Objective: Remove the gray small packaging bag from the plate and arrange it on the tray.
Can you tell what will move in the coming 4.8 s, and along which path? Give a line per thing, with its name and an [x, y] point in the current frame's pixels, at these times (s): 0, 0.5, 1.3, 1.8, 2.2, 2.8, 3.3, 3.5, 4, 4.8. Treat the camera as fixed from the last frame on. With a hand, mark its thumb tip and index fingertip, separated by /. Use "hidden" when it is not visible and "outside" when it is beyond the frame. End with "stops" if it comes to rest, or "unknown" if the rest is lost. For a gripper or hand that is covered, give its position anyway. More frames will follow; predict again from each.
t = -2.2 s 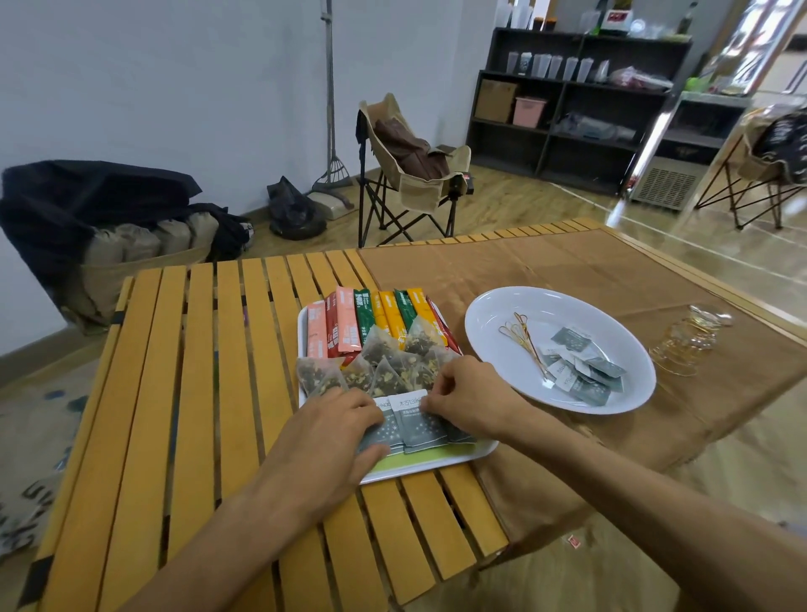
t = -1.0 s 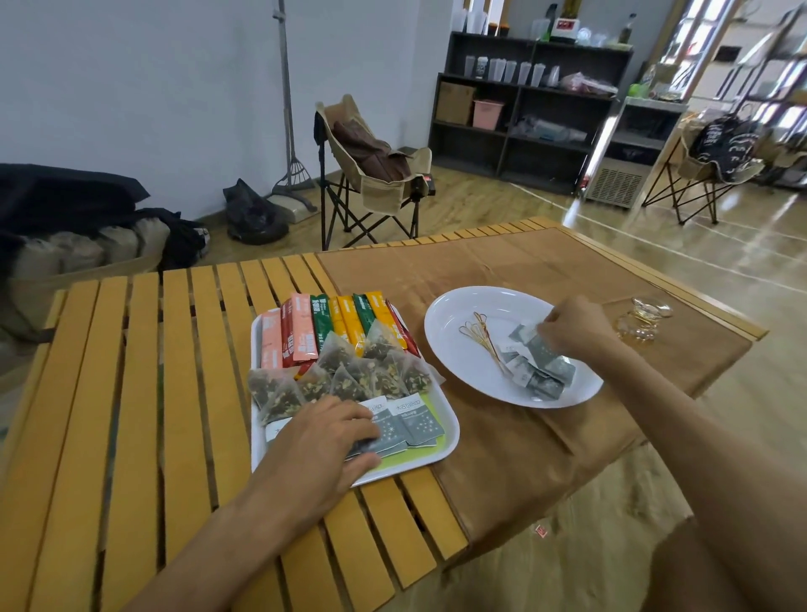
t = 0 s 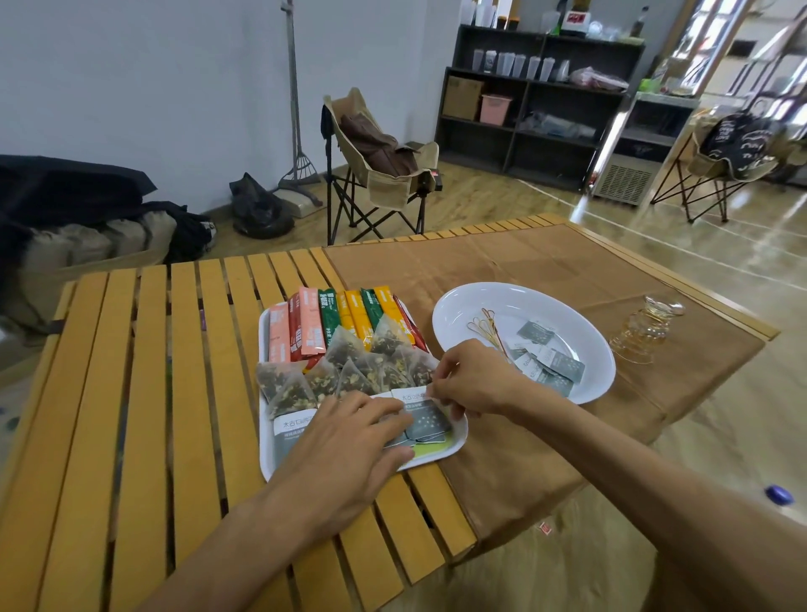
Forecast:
small gray packet: hidden hidden [478, 355] [284, 435] [295, 442] stops
small gray packet: hidden hidden hidden hidden hidden hidden [535, 338] [403, 364] [338, 426] [361, 432]
left hand: [412, 442]/[417, 411] [414, 445]/[420, 408] [361, 420]/[365, 394] [287, 422]/[278, 425] [326, 442]/[328, 411] [330, 443]/[331, 413] [331, 441]/[329, 414] [331, 441]/[330, 411] [331, 442]/[322, 423] [380, 446]/[379, 413]
right hand: [430, 387]/[437, 392] [527, 345]/[532, 353] [492, 341]/[489, 346] [320, 418]/[323, 419] [349, 401]/[343, 413] [558, 355]/[559, 361] [535, 329]/[543, 330] [413, 358]/[422, 372] [348, 409]/[360, 406] [549, 357]/[556, 359]

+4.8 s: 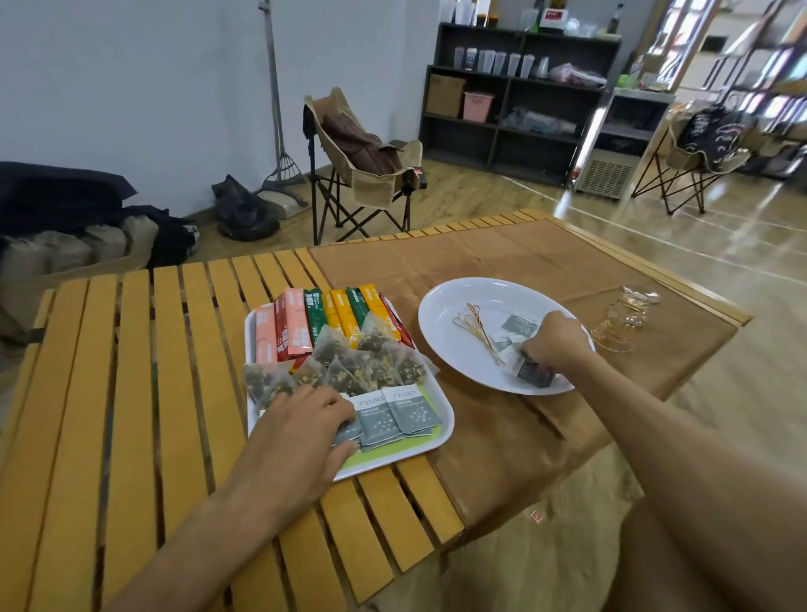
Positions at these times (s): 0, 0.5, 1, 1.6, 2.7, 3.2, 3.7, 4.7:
small gray packet: [535, 368] [503, 334] [374, 404] [384, 417] [384, 417] hidden hidden hidden
small gray packet: hidden hidden hidden hidden [419, 386] [413, 405] stops
small gray packet: hidden hidden hidden hidden hidden hidden [521, 367] [290, 423]
left hand: [368, 440]/[366, 408] [369, 438]/[366, 411] [373, 440]/[360, 418] [390, 441]/[381, 412] [394, 437]/[384, 412] [409, 427]/[415, 399] [409, 429]/[414, 409] [273, 407]/[261, 414]
right hand: [532, 349]/[539, 350] [513, 326]/[520, 334] [377, 392]/[391, 397] [476, 348]/[475, 349] [427, 381]/[438, 377] [442, 368]/[445, 376] [530, 375]/[532, 366] [303, 402]/[312, 411]

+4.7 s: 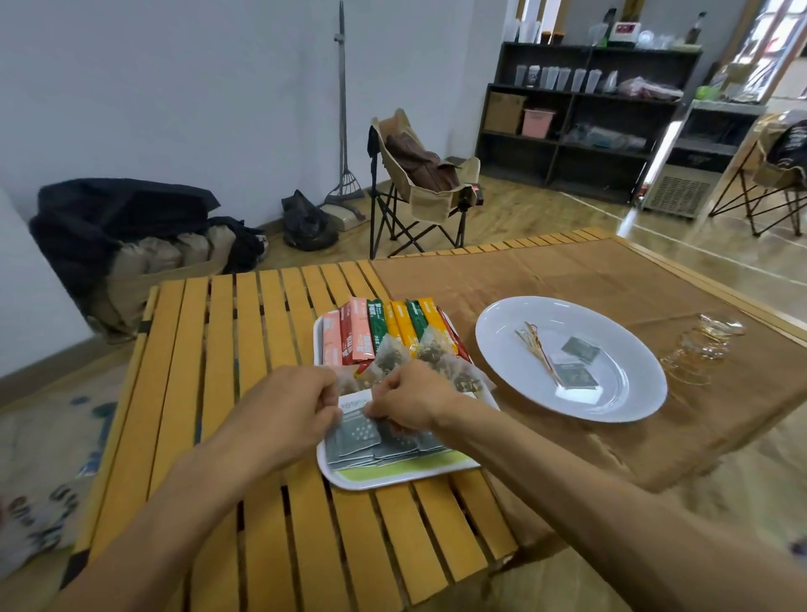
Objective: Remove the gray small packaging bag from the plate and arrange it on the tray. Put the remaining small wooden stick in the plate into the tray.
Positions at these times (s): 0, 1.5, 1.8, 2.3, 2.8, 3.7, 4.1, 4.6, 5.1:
small gray packet: [574, 375] [518, 338] [398, 408] [397, 426] stops
small gray packet: [580, 350] [580, 350] [580, 350] [580, 350] [531, 367] [427, 405] [429, 420] stops
thin wooden stick: hidden hidden hidden hidden hidden [542, 351] [539, 348] [535, 345] [492, 386]
left hand: [340, 408]/[330, 412] [387, 440]/[381, 422] [385, 442]/[378, 422] [408, 434]/[410, 401] [419, 451]/[420, 408] [417, 454]/[415, 416] [434, 446]/[437, 415] [431, 445]/[435, 416] [398, 400]/[397, 373]
right hand: [366, 406]/[373, 415] [534, 332]/[534, 340] [404, 400]/[417, 413] [421, 371]/[435, 398] [577, 345]/[585, 349] [432, 406]/[446, 418] [492, 361]/[507, 378] [551, 363]/[560, 361] [489, 366]/[496, 372]

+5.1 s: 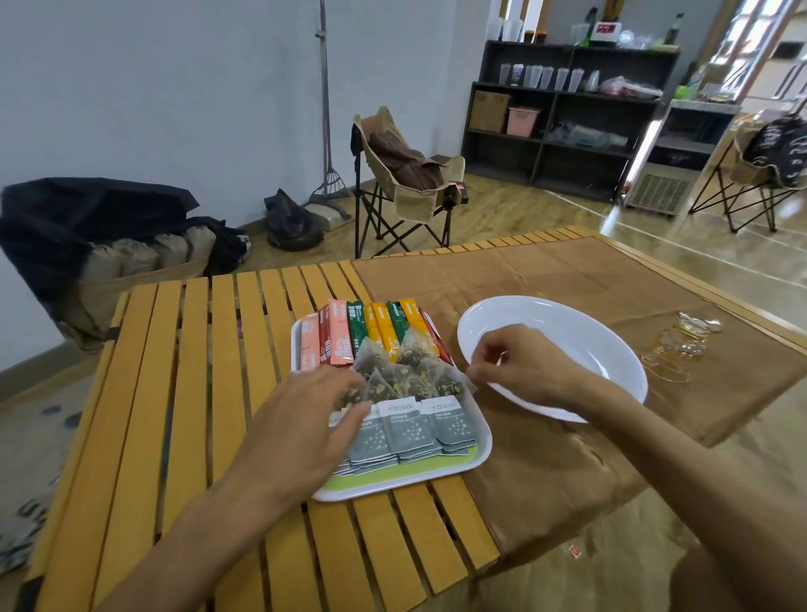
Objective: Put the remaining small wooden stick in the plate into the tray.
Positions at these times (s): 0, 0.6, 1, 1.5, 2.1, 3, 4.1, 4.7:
thin wooden stick: [473, 389] [390, 470] [394, 472] [394, 472] [394, 472] [394, 472] hidden hidden
small bunch of wooden sticks: hidden [508, 354] [508, 354] [511, 351] [377, 462] [390, 469] hidden hidden
thin wooden stick: hidden hidden hidden [507, 359] [507, 359] [510, 357] [378, 472] [377, 477]
left hand: [374, 407]/[374, 379] [361, 471]/[357, 474] [362, 460]/[360, 471] [366, 455]/[358, 465] [366, 452]/[365, 449] [360, 458]/[360, 458] [366, 459]/[349, 469] [321, 408]/[311, 424]
right hand: [469, 368]/[477, 374] [412, 459]/[418, 459] [525, 350]/[521, 359] [539, 360]/[535, 367] [398, 448]/[400, 453] [531, 359]/[530, 363] [410, 454]/[414, 464] [458, 383]/[474, 399]

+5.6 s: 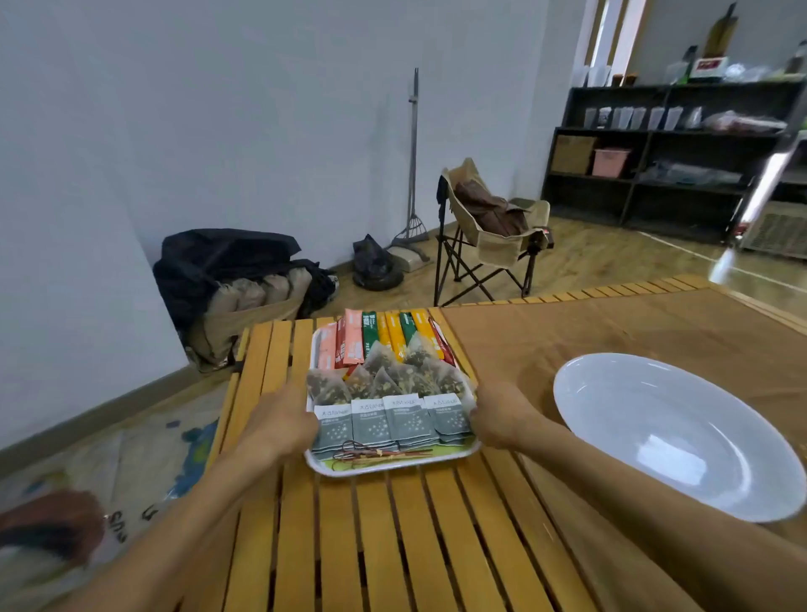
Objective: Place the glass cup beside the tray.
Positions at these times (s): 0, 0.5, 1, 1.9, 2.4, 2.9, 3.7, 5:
white rectangular tray of tea packets: [387, 394] [338, 370] stops
amber glass cup: outside outside outside outside [649, 320] [459, 318] [435, 319] [431, 324]
left hand: [312, 412]/[310, 418] [269, 392]/[265, 394] [375, 374]/[379, 367] [673, 404]/[677, 399] [603, 316]/[609, 330] [445, 314]/[449, 323] [438, 328]/[432, 335] [324, 420]/[323, 432]
right hand: [466, 415]/[472, 413] [402, 382]/[411, 372] [488, 389]/[486, 391] outside [649, 361]/[680, 353] [486, 379]/[489, 379] [428, 390]/[425, 401] [427, 405]/[417, 416]

